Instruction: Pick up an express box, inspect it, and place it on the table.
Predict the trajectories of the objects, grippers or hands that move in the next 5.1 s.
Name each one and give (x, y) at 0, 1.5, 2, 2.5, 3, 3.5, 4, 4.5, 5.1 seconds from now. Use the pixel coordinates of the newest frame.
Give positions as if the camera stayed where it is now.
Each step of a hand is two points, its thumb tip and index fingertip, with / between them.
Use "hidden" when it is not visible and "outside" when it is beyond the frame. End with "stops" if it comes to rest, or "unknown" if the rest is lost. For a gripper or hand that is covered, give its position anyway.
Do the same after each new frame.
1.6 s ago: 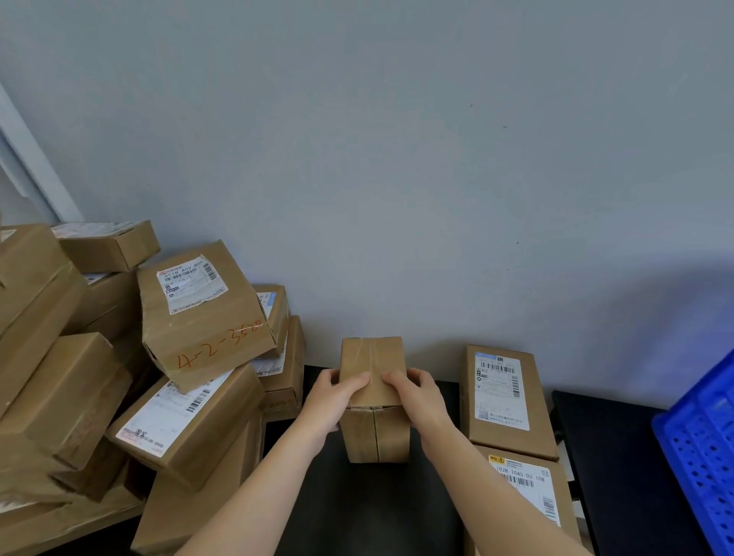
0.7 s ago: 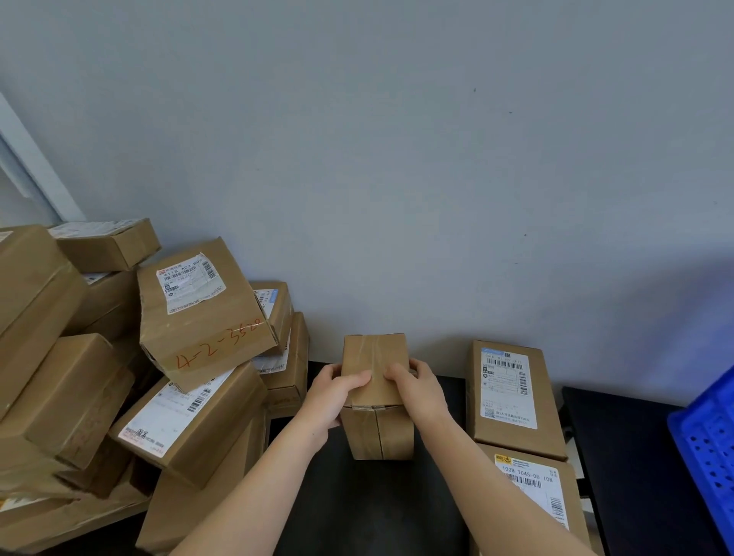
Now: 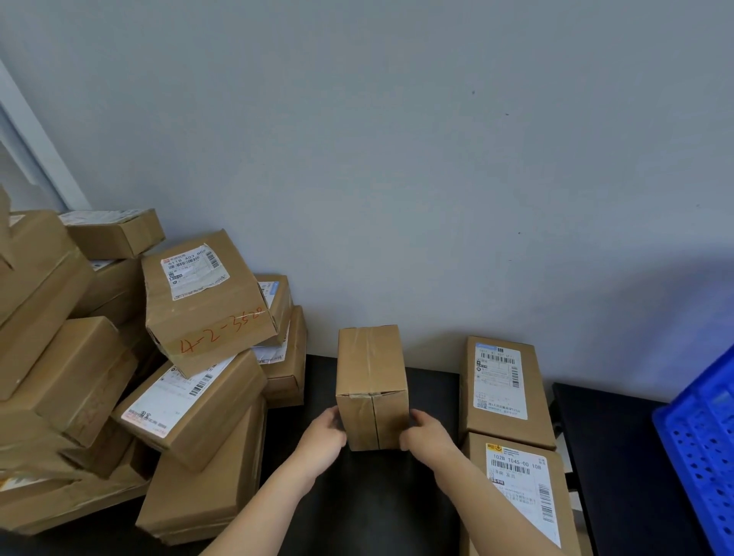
small cardboard box with blue-marked label: (373, 386) (385, 380) (377, 406) (371, 408) (369, 409) (376, 410) (372, 415) (379, 385) (392, 348)
left hand: (345, 440)/(346, 407) (376, 357)/(353, 335) (378, 374)/(345, 349) (371, 377)/(345, 345) (363, 378)/(339, 347) (343, 368)/(335, 360) (311, 374)/(320, 370) (325, 374)/(323, 365) (378, 350)/(359, 361)
right hand: (405, 443)/(410, 407) (402, 367)/(427, 340) (383, 382)/(406, 358) (376, 383)/(396, 362) (364, 386)/(388, 366) (381, 376)/(393, 358) (334, 392)/(387, 342) (368, 370)/(421, 328) (420, 343)/(480, 339)

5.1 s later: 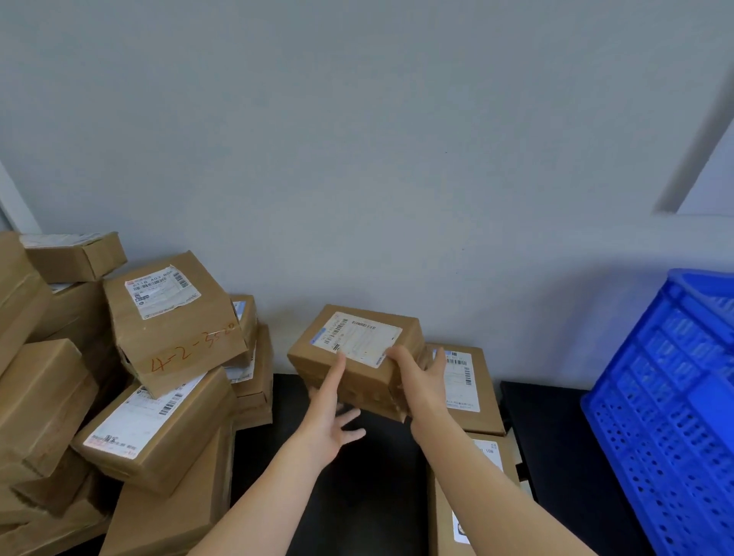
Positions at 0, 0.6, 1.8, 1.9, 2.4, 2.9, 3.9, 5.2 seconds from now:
small cardboard box with blue-marked label: (358, 360) (444, 344) (474, 359) (474, 360) (461, 355) stops
cardboard box with yellow-marked label and red writing: outside outside outside outside outside outside outside (112, 209)
left hand: (348, 355)/(329, 371) (425, 325)/(425, 327) (461, 346)/(451, 342) (460, 342)/(448, 340) (427, 327)/(421, 304) (327, 310)/(326, 288) outside outside
right hand: (385, 346)/(436, 341) (477, 336)/(468, 341) (506, 349)/(497, 345) (508, 346)/(513, 343) (458, 319)/(448, 305) (346, 305)/(330, 292) outside (58, 172)/(50, 187)

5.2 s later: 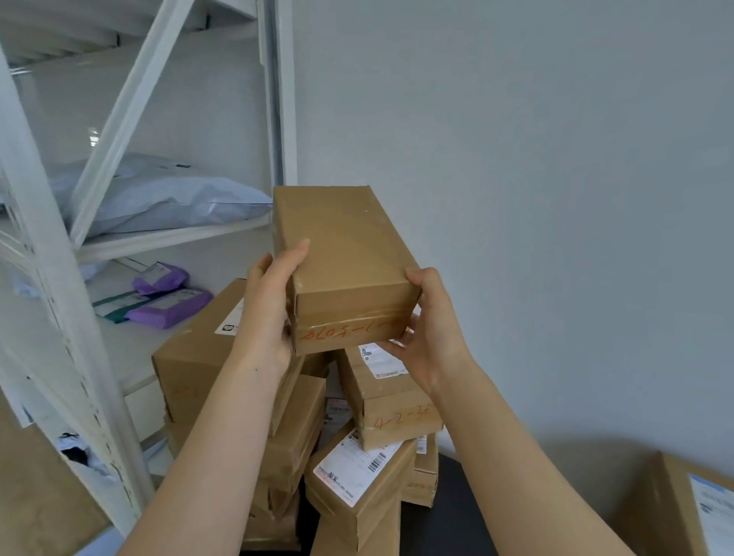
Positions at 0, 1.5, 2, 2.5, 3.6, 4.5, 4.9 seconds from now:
cardboard box with yellow-marked label and red writing: (344, 267) (513, 553) outside outside outside outside outside
left hand: (305, 242)/(296, 248) (531, 532)/(497, 506) outside/(468, 546) outside (479, 522)/(462, 533) (507, 523)/(479, 491) (517, 534)/(495, 517)
right hand: (401, 275)/(385, 281) (549, 542)/(568, 540) outside outside outside (553, 551)/(532, 555) (522, 540)/(542, 542)

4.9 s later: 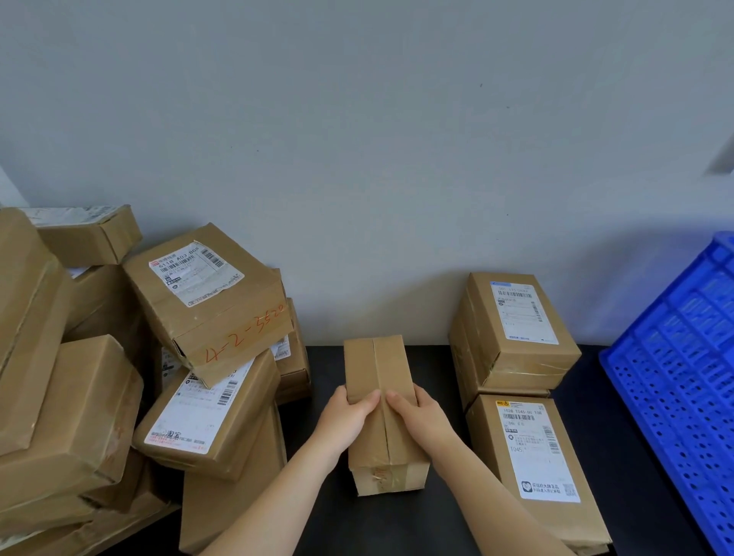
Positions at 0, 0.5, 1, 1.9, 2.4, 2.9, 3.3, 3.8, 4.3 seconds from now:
cardboard box with yellow-marked label and red writing: (384, 414) (388, 415) (385, 415) (391, 415) (378, 419) (390, 426) stops
left hand: (379, 387)/(361, 381) (382, 391)/(365, 382) (380, 391)/(364, 383) (345, 395)/(347, 377) (357, 403)/(330, 389) (378, 417)/(348, 389) (382, 415)/(349, 406) (381, 419)/(352, 412) (381, 419)/(352, 412)
right hand: (384, 389)/(401, 380) (387, 392)/(403, 385) (386, 390)/(402, 382) (360, 402)/(416, 356) (380, 400)/(413, 365) (403, 412)/(428, 387) (404, 418)/(431, 393) stops

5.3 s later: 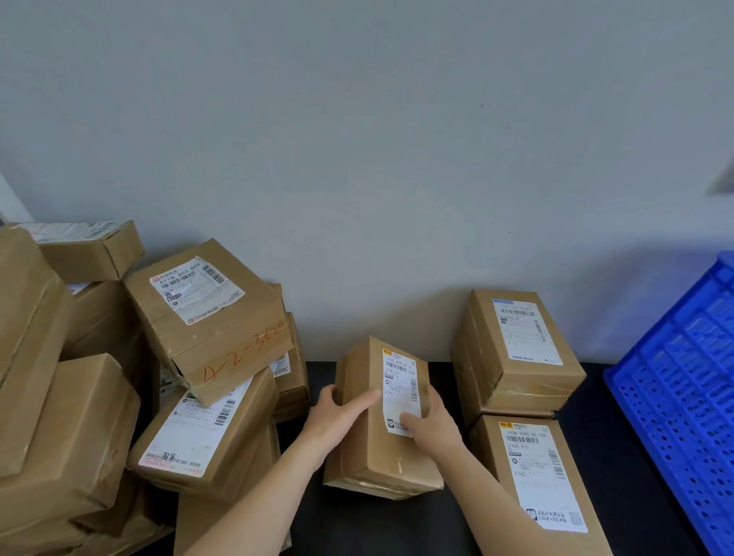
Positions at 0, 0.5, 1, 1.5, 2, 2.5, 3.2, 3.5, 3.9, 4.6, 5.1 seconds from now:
cardboard box with yellow-marked label and red writing: (382, 418) (376, 415) (383, 416) (384, 416) (387, 417) (384, 416) (386, 393) (386, 395) (387, 398) (387, 413) (387, 416)
left hand: (377, 386)/(337, 381) (364, 372)/(342, 376) (376, 388)/(357, 381) (378, 388)/(360, 380) (379, 388)/(363, 381) (378, 388)/(362, 379) (350, 338)/(348, 348) (343, 335)/(355, 352) (349, 333)/(355, 359) (378, 351)/(354, 333) (377, 355)/(355, 334)
right hand: (403, 414)/(424, 384) (396, 383)/(395, 380) (381, 392)/(397, 383) (383, 391)/(399, 383) (386, 391)/(401, 384) (383, 393)/(396, 386) (427, 348)/(408, 363) (434, 346)/(423, 361) (431, 336)/(417, 350) (396, 364)/(411, 344) (395, 367)/(408, 345)

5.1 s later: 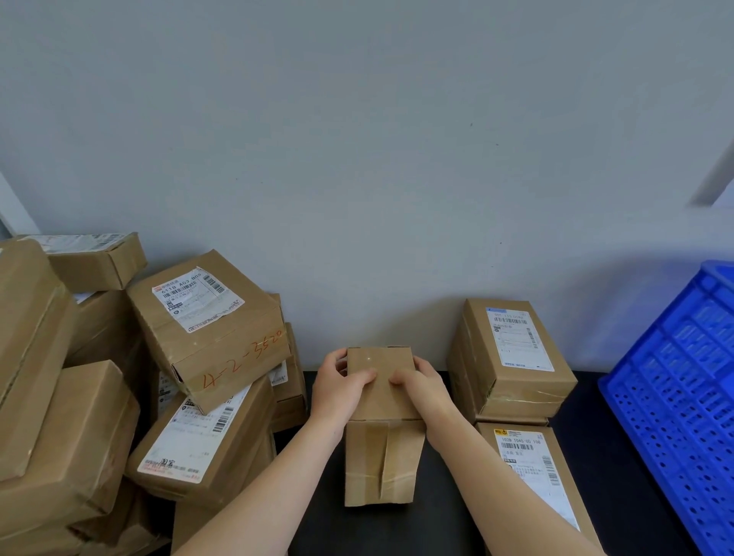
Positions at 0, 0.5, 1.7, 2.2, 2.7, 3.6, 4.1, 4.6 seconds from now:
cardboard box with yellow-marked label and red writing: (383, 423) (381, 418) (384, 400) (383, 383) (379, 402) (388, 411) stops
left hand: (373, 362)/(351, 343) (374, 371)/(351, 346) (365, 440)/(355, 417) (367, 399)/(357, 384) (364, 369)/(360, 374) (383, 373)/(370, 368) (383, 368)/(366, 364) (385, 367)/(350, 350)
right hand: (391, 374)/(404, 353) (389, 383)/(405, 355) (391, 445)/(398, 429) (386, 463)/(402, 392) (390, 414)/(404, 371) (401, 380)/(407, 368) (398, 374)/(407, 365) (396, 373)/(406, 366)

